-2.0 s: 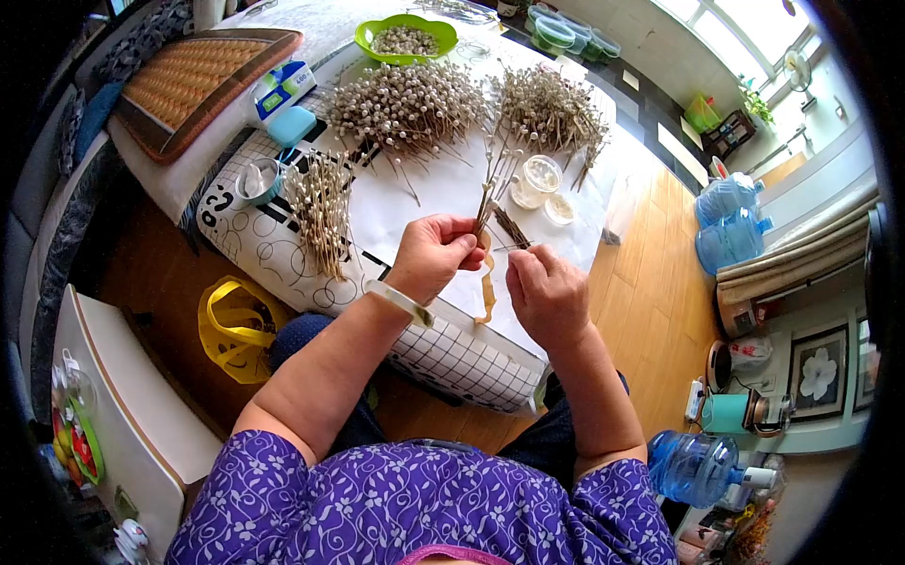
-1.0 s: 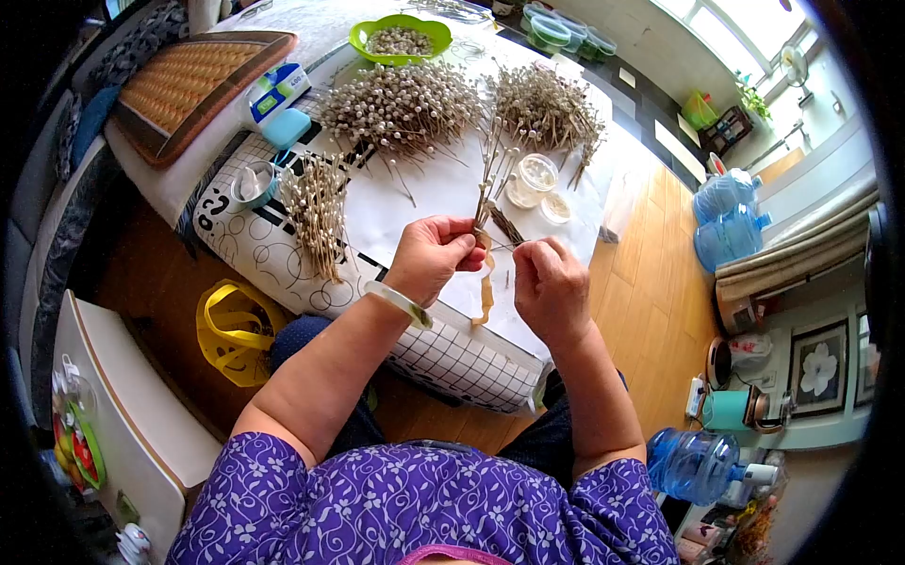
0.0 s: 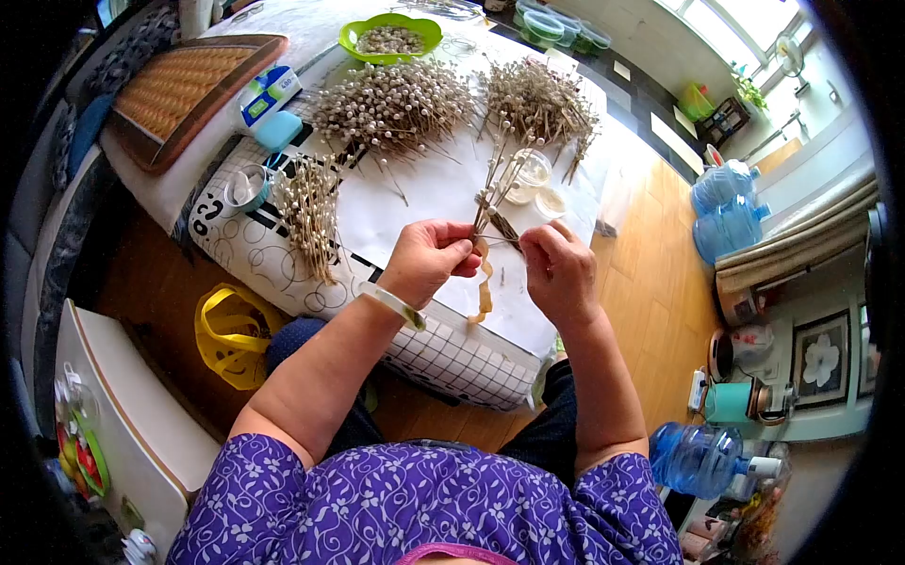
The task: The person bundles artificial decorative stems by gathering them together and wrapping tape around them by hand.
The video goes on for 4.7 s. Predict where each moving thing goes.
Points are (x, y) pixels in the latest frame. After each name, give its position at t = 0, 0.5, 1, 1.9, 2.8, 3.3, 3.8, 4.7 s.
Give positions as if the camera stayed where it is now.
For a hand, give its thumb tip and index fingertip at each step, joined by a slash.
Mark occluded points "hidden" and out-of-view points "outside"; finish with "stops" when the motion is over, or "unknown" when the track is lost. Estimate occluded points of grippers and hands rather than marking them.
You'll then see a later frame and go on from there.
bundle of white-budded stems: (492, 194) (492, 194) (530, 212) (536, 219) (538, 220) (530, 219) (531, 212) (537, 220)
tan tape strip: (485, 290) (485, 293) (497, 306) (495, 307) (498, 305) (475, 298) (470, 288) (500, 289)
thin glue applicator stick: (505, 239) (560, 209) hidden hidden hidden hidden hidden hidden
right hand: (531, 240)/(533, 243) (570, 215)/(571, 218) (525, 233)/(507, 231) (510, 240)/(504, 237) (505, 239)/(503, 239) (485, 265)/(477, 247) (495, 252)/(488, 249) (509, 256)/(504, 265)

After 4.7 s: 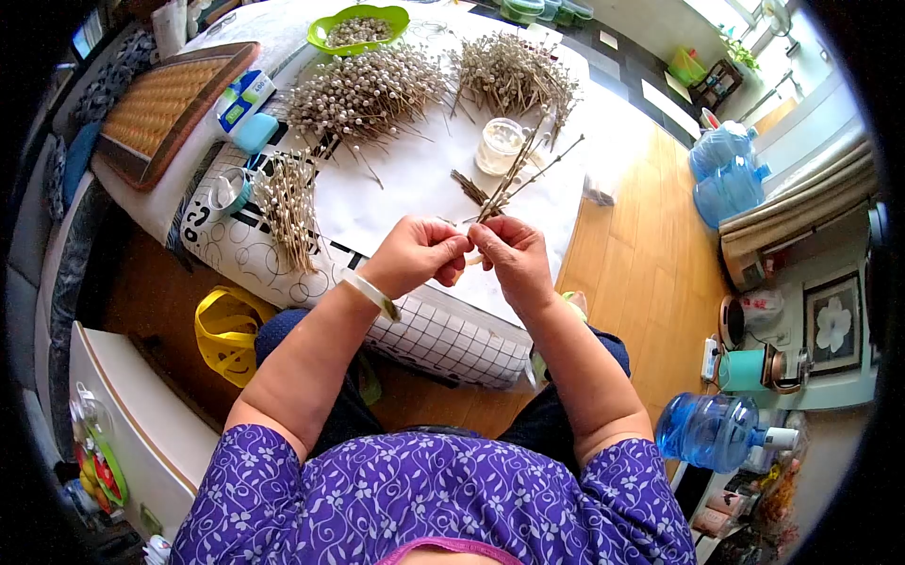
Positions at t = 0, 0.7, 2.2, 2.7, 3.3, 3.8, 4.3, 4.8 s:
tan tape strip: (472, 261) (451, 277) (458, 276) (461, 274) (475, 278) stops
left hand: (465, 239)/(468, 252) (453, 241)/(447, 244) (466, 240)/(461, 249) (469, 242)/(473, 250) (472, 242)/(472, 249) (470, 236)/(480, 253) (475, 249)/(474, 259) (477, 247)/(471, 257)

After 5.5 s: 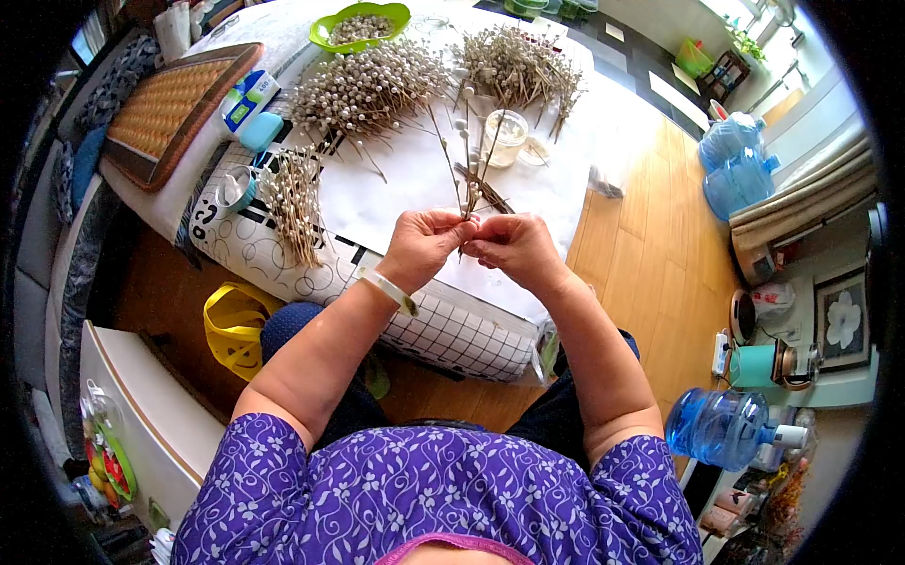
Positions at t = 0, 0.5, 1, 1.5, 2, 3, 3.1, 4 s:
bundle of white-budded stems: (471, 177) (471, 173) (462, 184) (479, 190) (478, 184) (486, 180) (484, 180) (517, 199)
tan tape strip: hidden hidden (454, 286) (470, 275) (465, 276) (456, 278) (457, 277) (496, 268)
left hand: (473, 226)/(480, 224) (471, 226)/(471, 229) (465, 246)/(466, 243) (483, 254)/(491, 247) (484, 245)/(487, 242) (480, 244)/(481, 242) (478, 241)/(480, 240) (491, 261)/(490, 258)
right hand: (470, 244)/(469, 243) (468, 250)/(469, 246) (463, 262)/(474, 265) (478, 262)/(486, 262) (478, 257)/(480, 253) (475, 254)/(475, 258) (474, 256)/(473, 259) (556, 186)/(558, 175)

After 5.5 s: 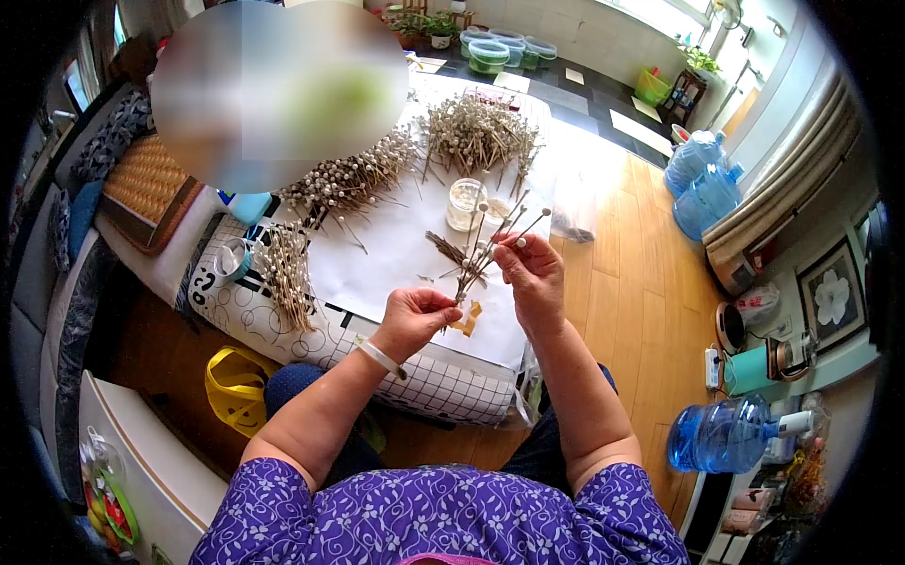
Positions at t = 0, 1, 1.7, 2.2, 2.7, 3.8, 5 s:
bundle of white-budded stems: (479, 254) (482, 262) (472, 257) (457, 254) (457, 248) (436, 237) (432, 240)
tan tape strip: (467, 318) (469, 319) (468, 319) (463, 316) (465, 316) hidden (436, 324)
left hand: (458, 312)/(456, 307) (462, 317)/(459, 313) (461, 314)/(459, 308) (454, 305)/(451, 302) (456, 308)/(455, 303) (443, 290)/(438, 288) (446, 287)/(449, 285)
right hand: (502, 250)/(504, 245) (507, 242)/(508, 227) (476, 255)/(473, 249) (463, 275)/(458, 268) (461, 270)/(457, 269) (437, 305)/(439, 304) (440, 308)/(441, 310)

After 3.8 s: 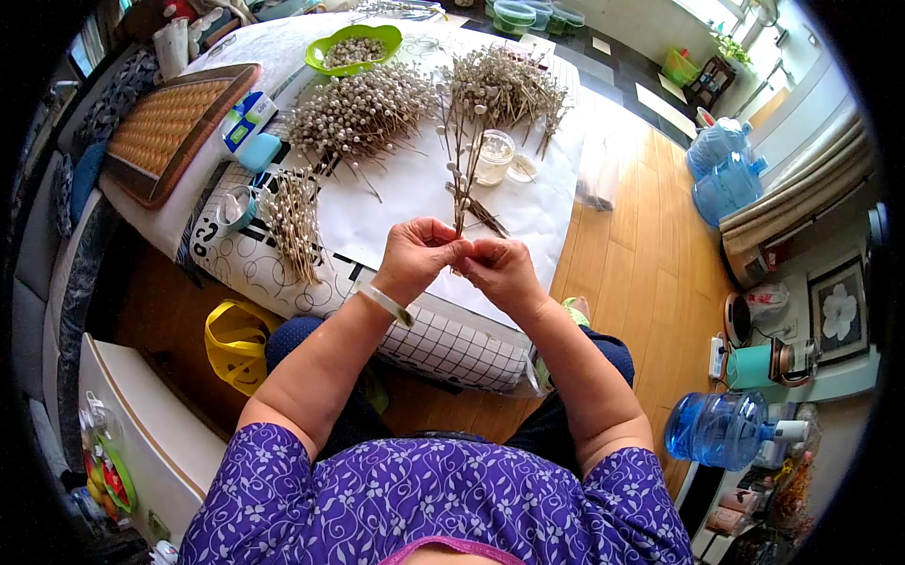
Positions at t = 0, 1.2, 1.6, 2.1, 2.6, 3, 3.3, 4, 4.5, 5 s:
tan tape strip: hidden (455, 281) (462, 287) (465, 290) (462, 257) hidden hidden hidden hidden hidden

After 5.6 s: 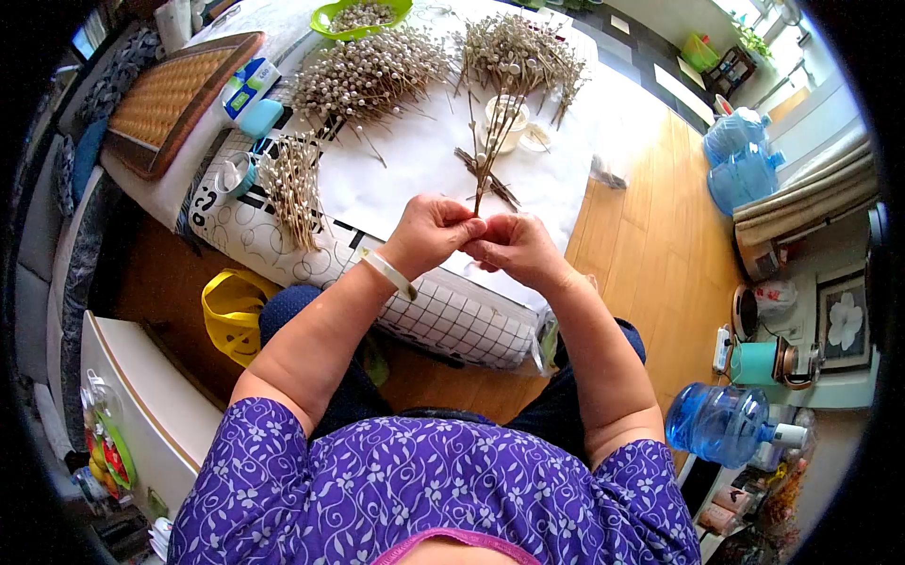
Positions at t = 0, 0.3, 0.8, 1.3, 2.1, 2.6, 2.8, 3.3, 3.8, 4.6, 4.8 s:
bundle of white-budded stems: (484, 165) (472, 160) (479, 161) (466, 152) (482, 159) (454, 146) (462, 151) (482, 160) (446, 134) (410, 139) (411, 139)
tan tape strip: (481, 264) (482, 268) (493, 264) (484, 234) (479, 263) (489, 244) (495, 234) (491, 242) stops
thin glue applicator stick: hidden hidden hidden hidden hidden hidden hidden hidden (544, 135) (463, 209) (461, 209)
left hand: (482, 225)/(480, 229) (476, 218)/(473, 224) (479, 220)/(480, 220) (474, 215)/(472, 218) (476, 224)/(472, 224) (465, 209)/(463, 210) (468, 214)/(467, 217) (482, 229)/(483, 236) (460, 198)/(462, 208) (441, 174)/(446, 183) (443, 173)/(447, 183)
right hand: (472, 245)/(471, 242) (471, 234)/(477, 245) (480, 234)/(483, 241) (491, 238)/(492, 248) (471, 240)/(471, 236) (483, 235)/(492, 240) (494, 221)/(492, 219) (478, 207)/(477, 214) (550, 139)/(556, 139) (478, 227)/(477, 221) (475, 223)/(475, 219)

